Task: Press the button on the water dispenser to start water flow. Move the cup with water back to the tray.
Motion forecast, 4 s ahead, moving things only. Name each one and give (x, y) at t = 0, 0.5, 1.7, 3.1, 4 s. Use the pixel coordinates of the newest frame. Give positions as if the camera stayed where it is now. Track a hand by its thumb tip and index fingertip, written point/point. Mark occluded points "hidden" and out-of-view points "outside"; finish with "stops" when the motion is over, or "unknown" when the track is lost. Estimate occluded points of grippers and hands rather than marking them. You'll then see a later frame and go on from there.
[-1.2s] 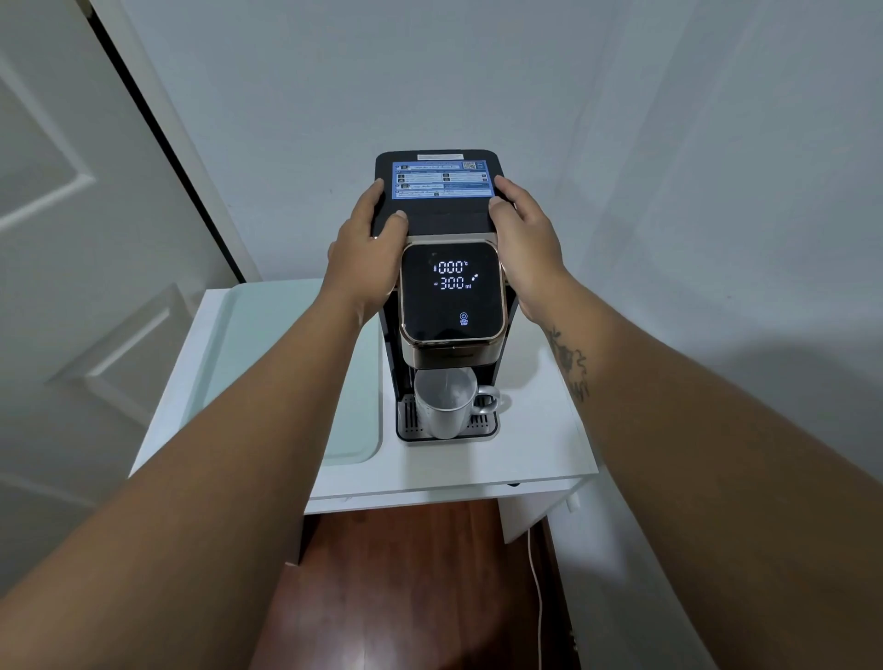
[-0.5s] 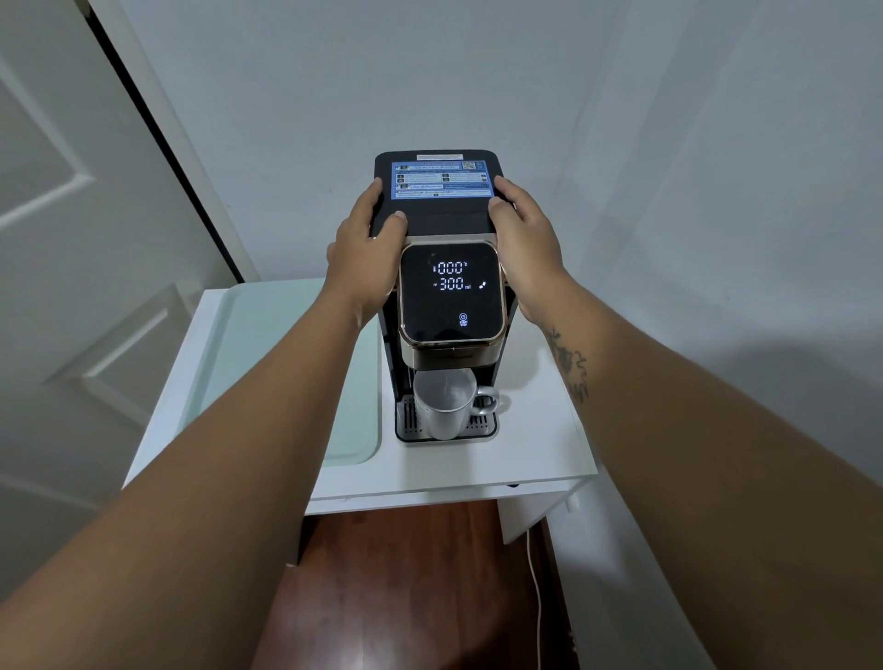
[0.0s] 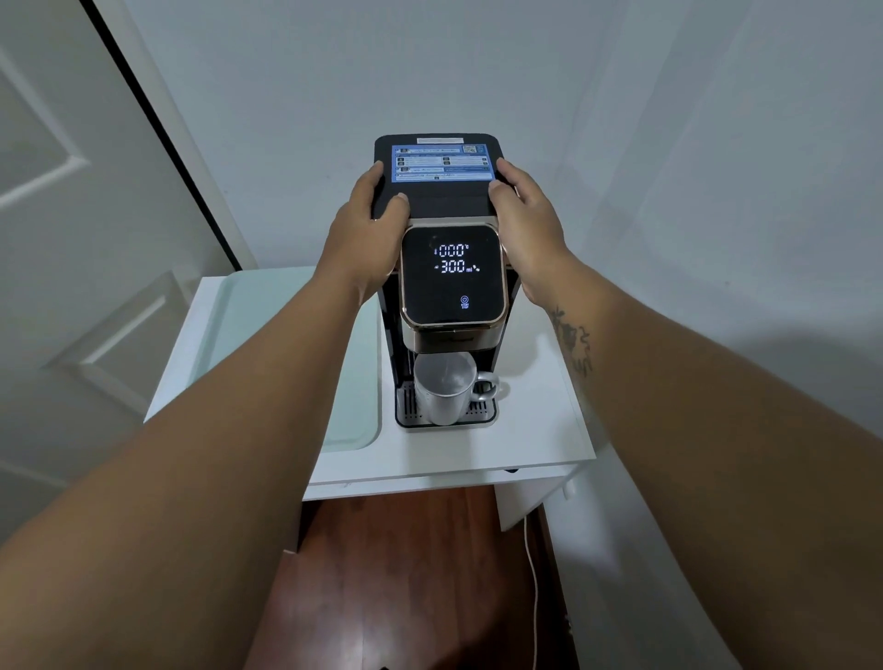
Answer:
white mug with silver handle: (446, 387) (446, 387) (446, 387) (436, 387) (283, 381)
left hand: (400, 196)/(383, 165) (395, 194)/(369, 146) (363, 394)/(338, 342) (414, 413)/(420, 368) (263, 410)/(268, 362)
right hand: (496, 190)/(495, 169) (526, 178)/(526, 155) (528, 376)/(526, 346) (490, 385)/(478, 384) (348, 370)/(334, 373)

